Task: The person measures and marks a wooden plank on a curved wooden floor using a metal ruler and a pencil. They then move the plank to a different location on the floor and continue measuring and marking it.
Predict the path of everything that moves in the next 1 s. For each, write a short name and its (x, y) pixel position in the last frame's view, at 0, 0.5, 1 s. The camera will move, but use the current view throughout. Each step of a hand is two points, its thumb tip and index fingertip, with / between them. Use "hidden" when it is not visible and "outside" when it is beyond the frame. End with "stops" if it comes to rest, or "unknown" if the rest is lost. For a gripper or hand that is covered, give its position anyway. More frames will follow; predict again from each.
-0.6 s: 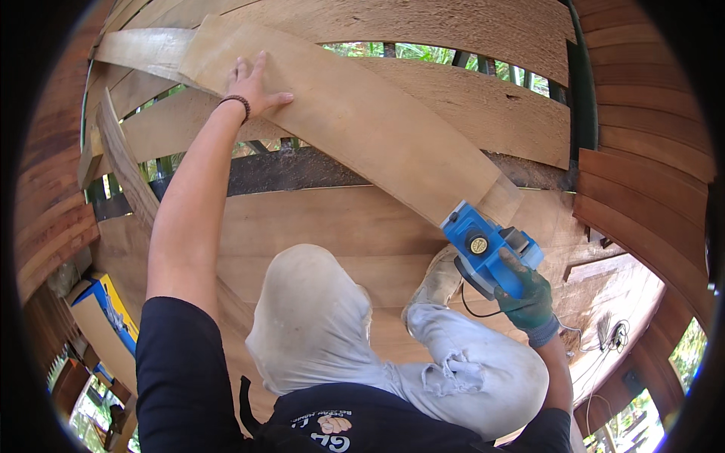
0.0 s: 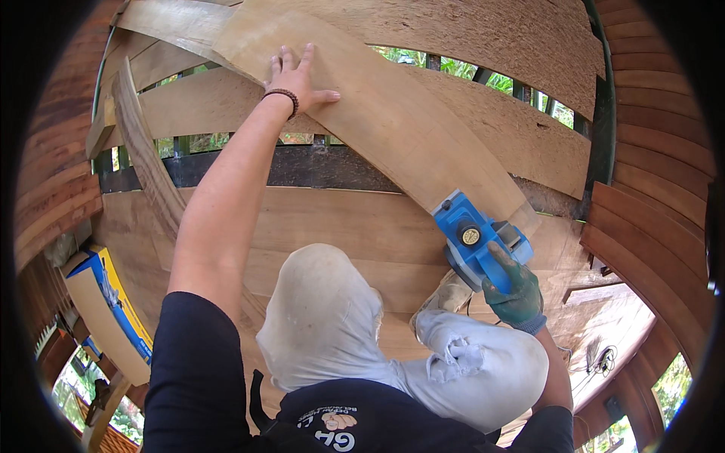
blue electric hand planer: (480, 241) (465, 226) (449, 213)
right hand: (491, 281)/(494, 244) (476, 267)/(479, 227) (459, 251)/(460, 203)

